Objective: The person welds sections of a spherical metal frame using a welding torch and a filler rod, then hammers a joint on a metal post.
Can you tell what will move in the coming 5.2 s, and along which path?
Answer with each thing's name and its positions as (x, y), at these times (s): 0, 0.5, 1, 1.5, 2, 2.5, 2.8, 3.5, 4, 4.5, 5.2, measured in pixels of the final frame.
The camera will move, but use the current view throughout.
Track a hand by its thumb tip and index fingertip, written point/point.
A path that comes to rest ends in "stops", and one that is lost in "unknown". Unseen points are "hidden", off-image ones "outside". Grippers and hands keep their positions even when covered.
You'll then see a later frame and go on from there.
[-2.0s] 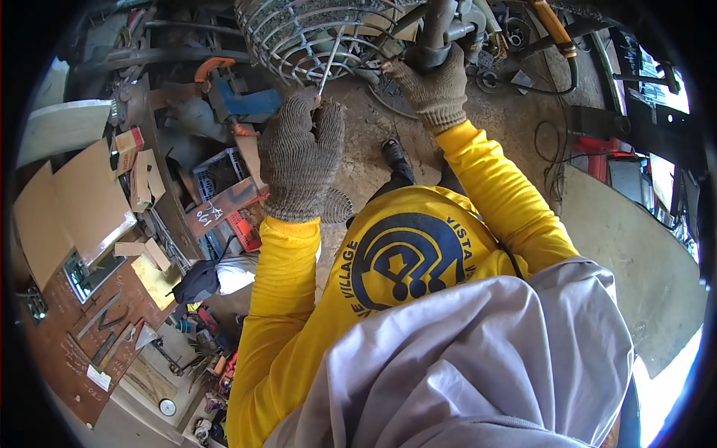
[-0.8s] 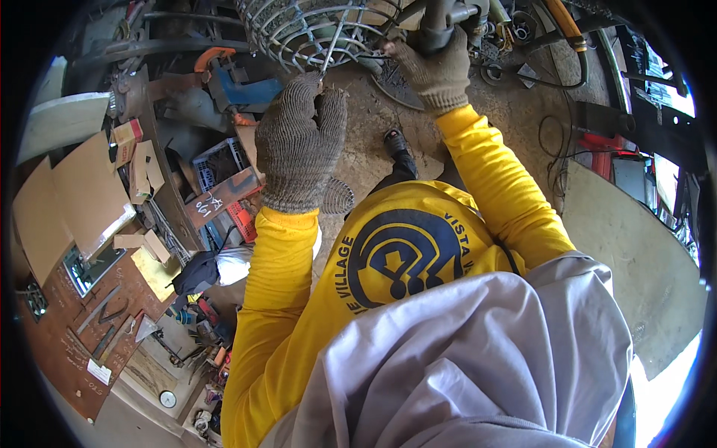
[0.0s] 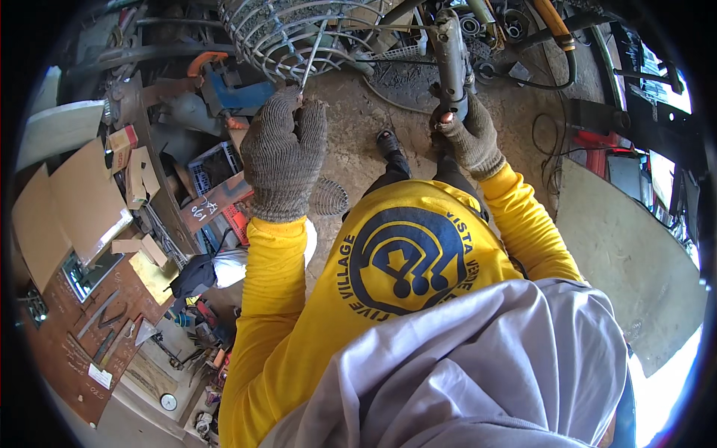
welding electrode holder (torch): (450, 58) (443, 58) (443, 61) (455, 57) (449, 59) (448, 58) (451, 57) (458, 55) (446, 58) (435, 61) (448, 60)
left hand: (315, 105)/(298, 91) (316, 106)/(298, 91) (312, 118)/(294, 103) (310, 106)/(295, 96) (316, 106)/(300, 92) (319, 107)/(301, 91) (319, 113)/(301, 108) (318, 103)/(304, 86) (319, 106)/(302, 93) (307, 127)/(298, 116) (319, 104)/(301, 91)

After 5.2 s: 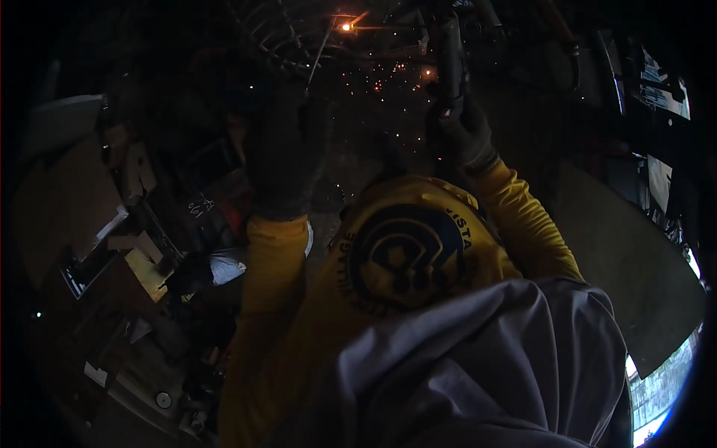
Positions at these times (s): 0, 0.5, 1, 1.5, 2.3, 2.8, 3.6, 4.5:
welding electrode holder (torch): (450, 59) (456, 60) (463, 60) (443, 61) (441, 58) (453, 58) (454, 59) (578, 75)
left hand: (322, 99)/(303, 86) (312, 118)/(307, 105) (319, 97)/(304, 85) (320, 99)/(303, 90) (312, 109)/(304, 86) (322, 99)/(304, 85) (333, 95)/(314, 86) (322, 92)/(305, 82)
right hand: (440, 112)/(432, 88) (434, 112)/(432, 82) (448, 109)/(438, 81) (433, 112)/(427, 97) (427, 113)/(426, 82) (439, 110)/(434, 85) (442, 111)/(435, 93) (526, 109)/(542, 87)

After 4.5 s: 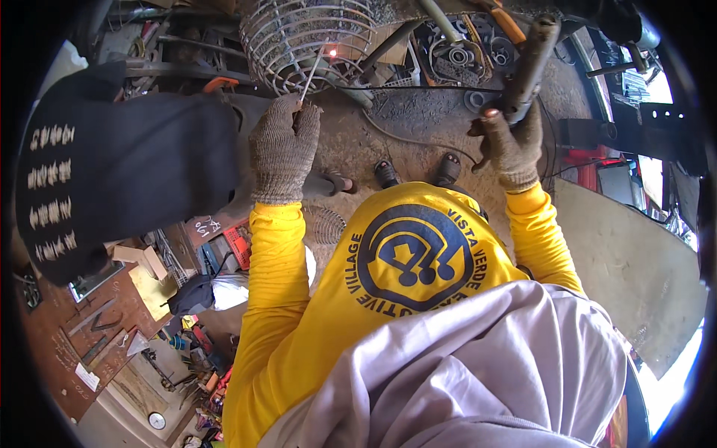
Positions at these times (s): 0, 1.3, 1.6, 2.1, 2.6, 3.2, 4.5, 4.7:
welding electrode holder (torch): (530, 67) (644, 49) (636, 53) (629, 47) stops
thin metal filler rod: (310, 76) (301, 93) (289, 88) (250, 1) hidden hidden hidden hidden
metal hammer with pipe handle: (437, 18) (437, 18) (437, 18) (437, 18) (437, 18) (437, 18) (437, 18) outside
left hand: (313, 109)/(299, 101) (296, 140)/(285, 132) (285, 132)/(276, 125) (256, 17)/(240, 12) outside (256, 0)/outside (254, 26)/(245, 24) (247, 9)/(237, 4)

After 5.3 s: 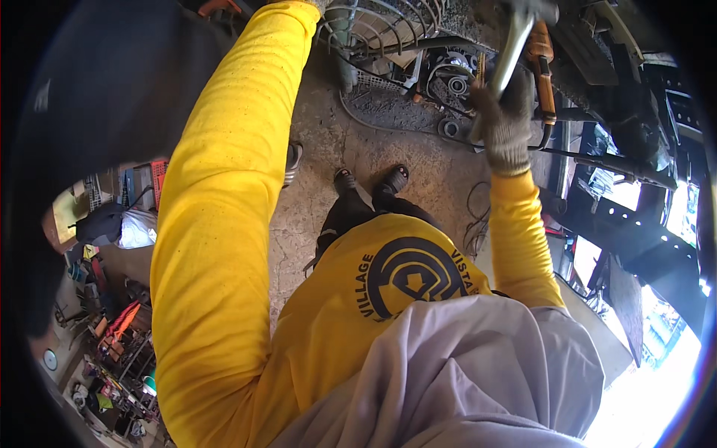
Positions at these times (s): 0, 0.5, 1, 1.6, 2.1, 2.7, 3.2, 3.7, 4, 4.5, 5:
thin metal filler rod: hidden hidden hidden hidden hidden hidden hidden hidden (254, 73) (285, 165) (290, 171)
metal hammer with pipe handle: (520, 28) (408, 119) (384, 117) (349, 90) (367, 69) (375, 66) (365, 116) (422, 213) (443, 257) (430, 201) (412, 201)
left hand: outside outside outside outside outside outside outside outside (262, 104)/(265, 107) (287, 186)/(284, 182) (290, 189)/(287, 184)
right hand: (473, 73)/(477, 64) (405, 147)/(415, 123) (397, 144)/(408, 118) (373, 100)/(390, 72) (376, 93)/(395, 65) (384, 89)/(402, 72) (376, 131)/(391, 121) (417, 227)/(425, 228) (433, 270)/(437, 268) (428, 215)/(438, 214) (417, 216)/(426, 213)

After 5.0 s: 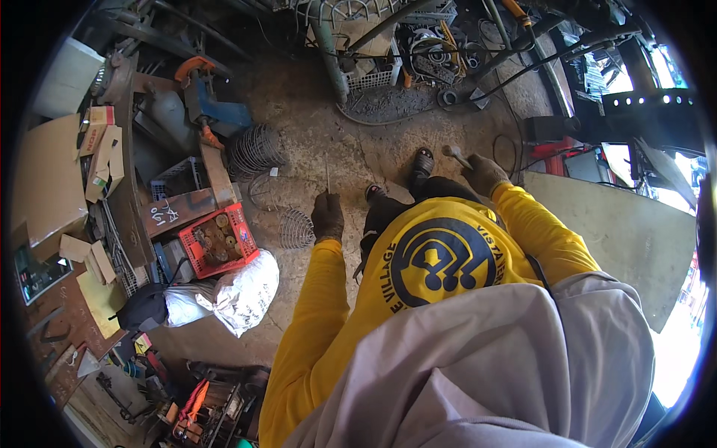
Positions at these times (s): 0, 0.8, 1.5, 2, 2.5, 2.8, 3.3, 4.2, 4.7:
thin metal filler rod: (327, 177) (335, 194) (322, 191) (326, 190) (329, 189) (327, 190) (315, 162) hidden hidden
metal hammer with pipe handle: (455, 153) (461, 169) (477, 172) (466, 157) (466, 163) (463, 163) (451, 142) (369, 41) (372, 35)
left hand: (333, 193)/(328, 191) (339, 209)/(333, 208) (326, 205)/(321, 206) unknown
right hand: (464, 170)/(469, 166) (468, 187)/(476, 184) (478, 190)/(485, 193) (472, 176)/(480, 173) (472, 182)/(481, 178) (469, 182)/(477, 177) (461, 163)/(466, 152) (393, 66)/(396, 47) (393, 67)/(394, 45)

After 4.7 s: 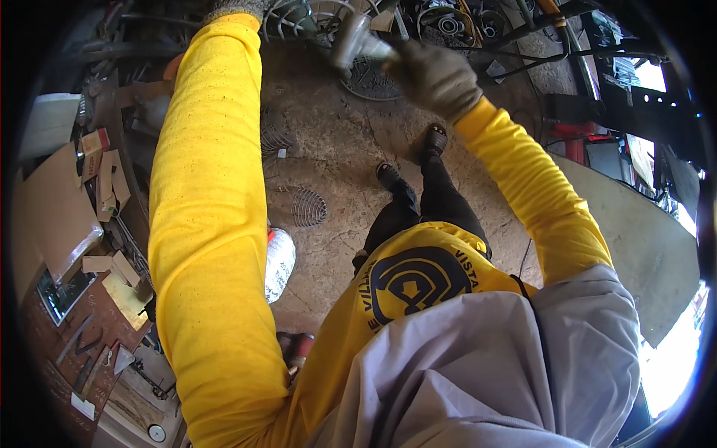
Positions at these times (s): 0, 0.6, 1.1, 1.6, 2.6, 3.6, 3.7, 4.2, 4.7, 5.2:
metal hammer with pipe handle: (355, 41) (336, 67) (347, 36) (335, 77) (339, 31) (348, 33) (348, 39) (379, 101) (506, 202) (506, 183)
left hand: outside outside outside outside outside outside outside outside outside (353, 211)/(352, 208)
right hand: (384, 80)/(385, 51) (379, 78)/(380, 50) (382, 64)/(385, 37) (379, 88)/(386, 62) (379, 59)/(384, 33) (381, 59)/(394, 38) (379, 69)/(391, 45) (403, 129)/(412, 109) (496, 220)/(502, 223) (500, 211)/(505, 203)

